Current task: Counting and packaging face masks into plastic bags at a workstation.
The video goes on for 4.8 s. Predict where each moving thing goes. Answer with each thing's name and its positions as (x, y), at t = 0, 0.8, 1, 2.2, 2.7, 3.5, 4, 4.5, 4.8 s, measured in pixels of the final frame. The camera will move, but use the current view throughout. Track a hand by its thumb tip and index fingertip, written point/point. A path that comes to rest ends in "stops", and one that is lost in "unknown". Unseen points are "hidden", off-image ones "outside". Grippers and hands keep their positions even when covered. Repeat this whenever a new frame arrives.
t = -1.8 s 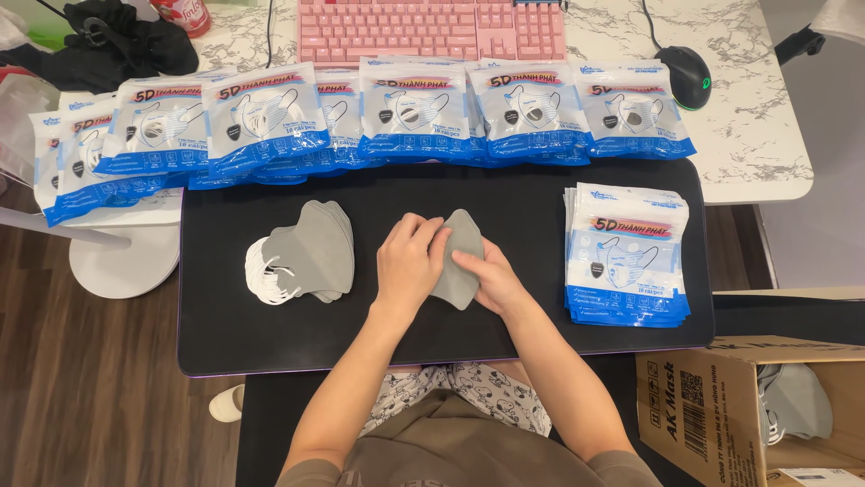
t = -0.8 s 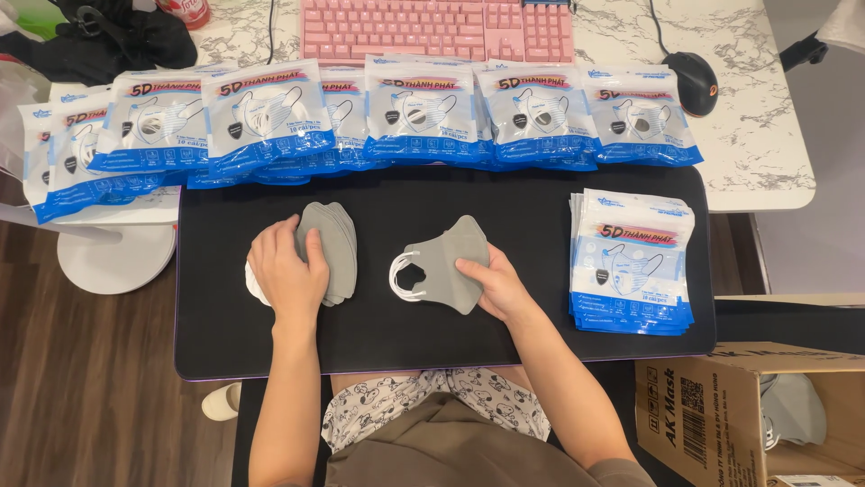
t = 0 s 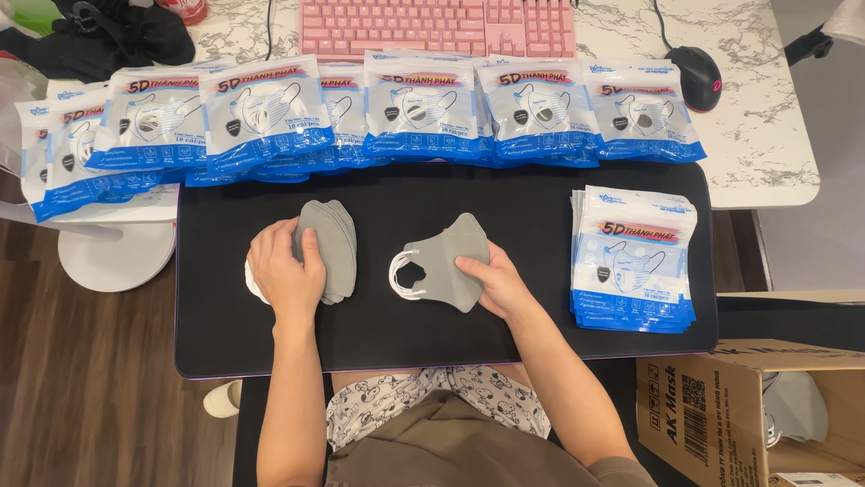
grey face mask: (319, 252) (318, 258) (412, 282) hidden hidden hidden hidden hidden hidden
left hand: (306, 228)/(299, 223) (303, 233)/(301, 230) (398, 251)/(399, 235) (377, 235)/(369, 219) unknown

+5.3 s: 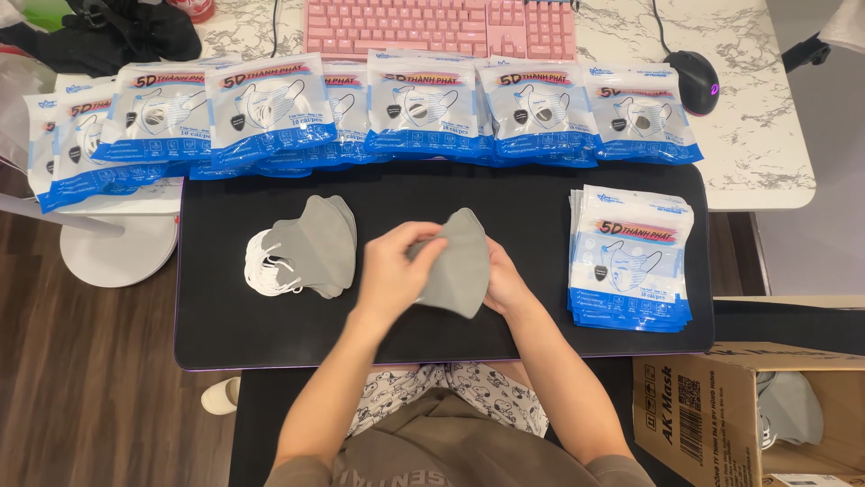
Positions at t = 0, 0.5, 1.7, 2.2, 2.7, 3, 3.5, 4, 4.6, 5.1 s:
grey face mask: (308, 248) (308, 248) (308, 248) (315, 244) (325, 253) (443, 267) hidden hidden hidden hidden
left hand: (439, 241)/(437, 231) (447, 232)/(444, 224) (311, 224)/(300, 212) (308, 227)/(297, 213) (304, 243)/(299, 246) (431, 248)/(426, 227) (447, 236)/(444, 227) (445, 238)/(440, 229) (342, 227)/(333, 217) (314, 226)/(299, 212)

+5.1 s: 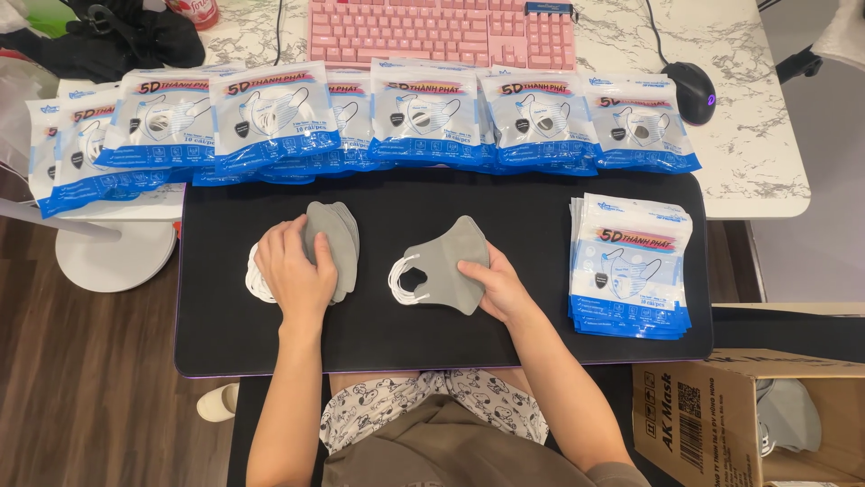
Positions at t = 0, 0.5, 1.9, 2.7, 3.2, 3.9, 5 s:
grey face mask: (322, 253) (320, 253) (464, 276) hidden hidden hidden hidden
left hand: (318, 233)/(303, 219) (312, 236)/(298, 219) (451, 247)/(450, 240) (453, 236)/(450, 231) (450, 246)/(442, 237) (447, 306)/(459, 256) (316, 238)/(300, 217)

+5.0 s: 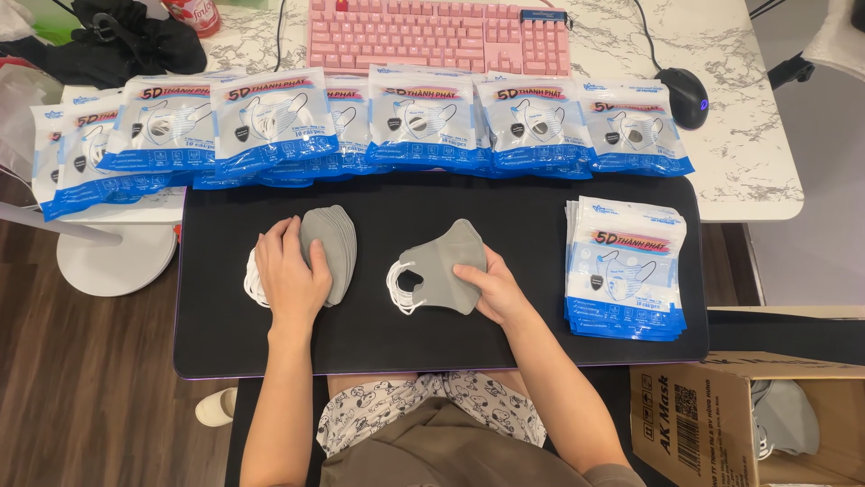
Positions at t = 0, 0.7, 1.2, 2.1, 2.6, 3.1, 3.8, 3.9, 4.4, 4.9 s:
bunch of grey face masks: (446, 268) (446, 267) (462, 256) (459, 267) (461, 266) (442, 267) (473, 235) (503, 254) (490, 296) (486, 304)
blue and white plastic mask bag: (626, 268) (626, 268) (626, 268) (626, 268) (626, 268) (632, 268) (514, 301) (458, 303) (423, 285) (415, 295)
grey face mask: (318, 257) (316, 262) (438, 275) hidden hidden hidden hidden hidden hidden hidden
left hand: (313, 241)/(298, 221) (299, 238)/(293, 243) (425, 257)/(416, 238) (443, 244)/(440, 234) (445, 244)/(441, 232) (597, 281)/(571, 256) (470, 281)/(488, 276) (425, 278)/(445, 269) (479, 329)/(460, 260) (458, 309)/(461, 303)
right hand: (452, 266)/(451, 249) (453, 259)/(450, 247) (456, 262)/(450, 249) (456, 261)/(449, 247) (452, 263)/(451, 249) (452, 265)/(450, 249) (478, 280)/(474, 272) (485, 283)/(481, 276) (468, 299)/(476, 299) (478, 308)/(480, 309)

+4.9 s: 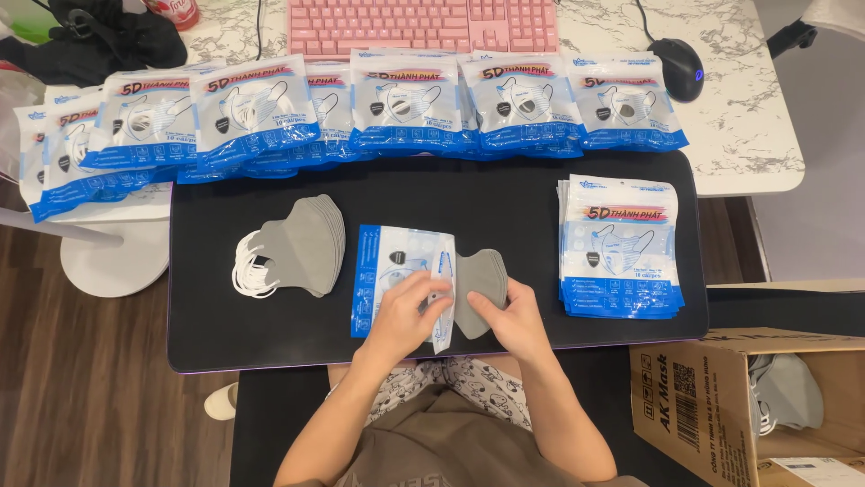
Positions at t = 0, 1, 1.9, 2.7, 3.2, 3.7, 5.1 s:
bunch of grey face masks: (476, 291) (464, 304) (451, 298) hidden hidden hidden hidden
blue and white plastic mask bag: (403, 284) (408, 266) (442, 291) (452, 282) (444, 275) (455, 275) (440, 279)
left hand: (448, 296)/(451, 290) (450, 310)/(449, 287) (465, 340)/(486, 319) (469, 353)/(477, 317) (459, 336)/(472, 308) (472, 350)/(481, 315) (401, 238)/(403, 232)
right hand: (468, 295)/(470, 295) (453, 305)/(456, 293) (465, 309)/(475, 321) (484, 296)/(488, 294) (482, 295)/(483, 285) (466, 310)/(462, 288) (484, 232)/(484, 235)

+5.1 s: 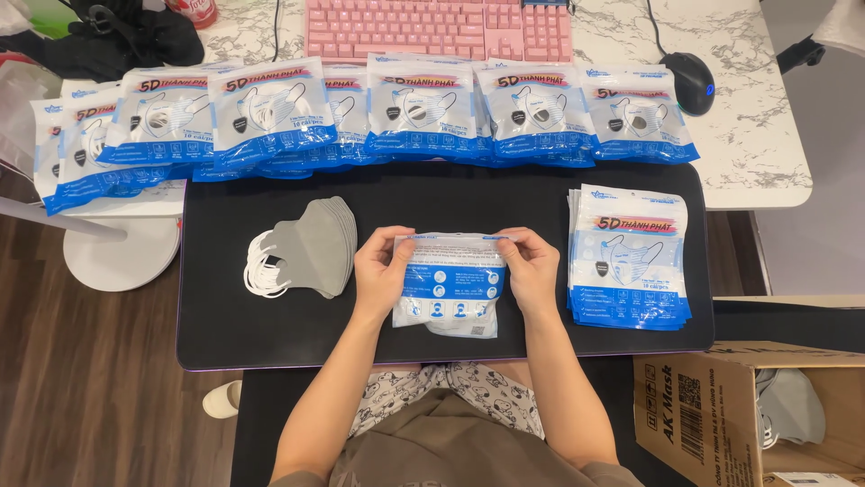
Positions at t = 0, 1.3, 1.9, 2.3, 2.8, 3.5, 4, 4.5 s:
blue and white plastic mask bag: (451, 281) (447, 297) (448, 301) (457, 307) (443, 304) (519, 264) (643, 113) (643, 113)
left hand: (413, 239)/(415, 234) (416, 246)/(420, 251) (424, 251)/(426, 256) (432, 257)/(433, 264) (423, 251)/(422, 259) (426, 253)/(417, 236) (452, 290)/(439, 264) (451, 292)/(440, 266)
right hand: (496, 236)/(495, 239) (463, 251)/(467, 255) (440, 261)/(442, 256) (437, 257)/(438, 261) (467, 264)/(470, 265) (501, 297)/(532, 265) (671, 145)/(653, 95) (632, 167)/(634, 99)

